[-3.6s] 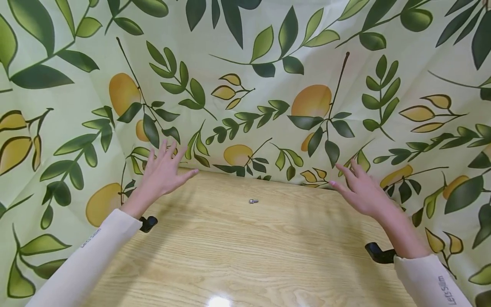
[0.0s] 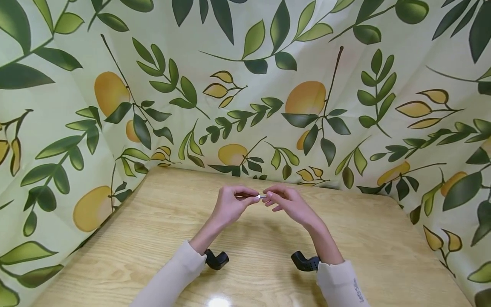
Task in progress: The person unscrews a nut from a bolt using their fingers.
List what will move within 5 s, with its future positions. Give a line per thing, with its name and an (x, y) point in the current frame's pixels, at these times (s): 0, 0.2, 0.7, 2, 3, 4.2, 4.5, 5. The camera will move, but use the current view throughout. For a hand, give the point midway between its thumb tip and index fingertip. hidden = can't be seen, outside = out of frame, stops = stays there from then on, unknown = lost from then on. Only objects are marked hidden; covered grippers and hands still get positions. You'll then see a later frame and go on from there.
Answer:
right hand: (268, 194) (265, 199) (262, 202) stops

